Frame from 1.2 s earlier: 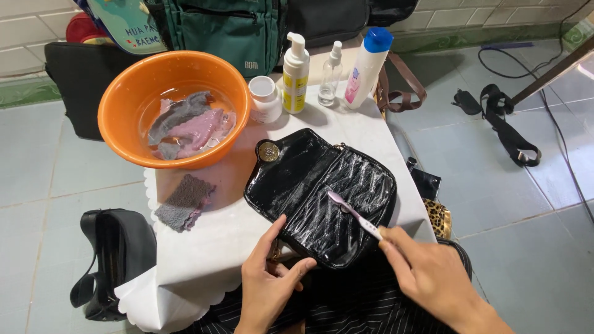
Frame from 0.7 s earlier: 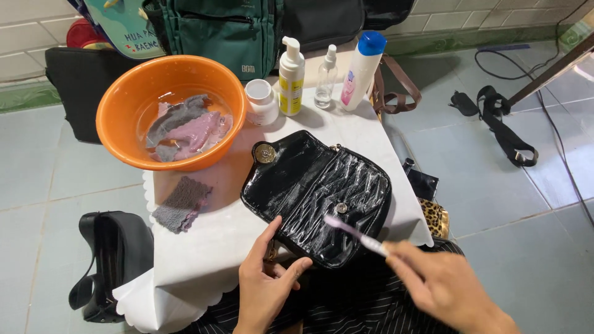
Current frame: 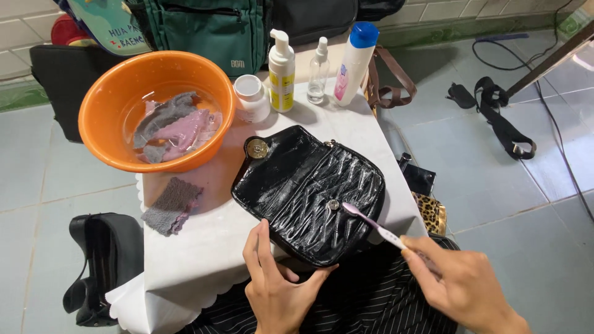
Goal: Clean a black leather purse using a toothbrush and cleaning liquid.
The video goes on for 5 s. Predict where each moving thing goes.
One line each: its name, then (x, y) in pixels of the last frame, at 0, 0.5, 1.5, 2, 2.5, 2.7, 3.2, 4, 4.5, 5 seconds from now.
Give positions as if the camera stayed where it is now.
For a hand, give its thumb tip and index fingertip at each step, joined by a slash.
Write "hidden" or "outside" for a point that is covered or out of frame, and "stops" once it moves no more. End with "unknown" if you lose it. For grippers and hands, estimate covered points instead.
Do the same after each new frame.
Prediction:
purple and white toothbrush: (387, 236) (366, 269) (386, 257) (386, 258) (407, 224) (372, 264) (347, 288) (350, 283) (360, 235) (334, 227)
left hand: (330, 261)/(260, 225) (325, 262)/(261, 223) (328, 258)/(264, 221) (329, 259)/(264, 221) (329, 258)/(265, 221) (328, 260)/(263, 220) (318, 259)/(264, 222) (322, 257)/(263, 223) (328, 258)/(264, 223) (331, 262)/(265, 221)
right hand: (411, 257)/(403, 242) (394, 290)/(383, 279) (414, 276)/(404, 267) (411, 284)/(403, 270) (431, 248)/(428, 236) (397, 287)/(390, 274) (367, 310)/(364, 304) (376, 303)/(369, 292) (379, 256)/(375, 245) (351, 247)/(347, 241)

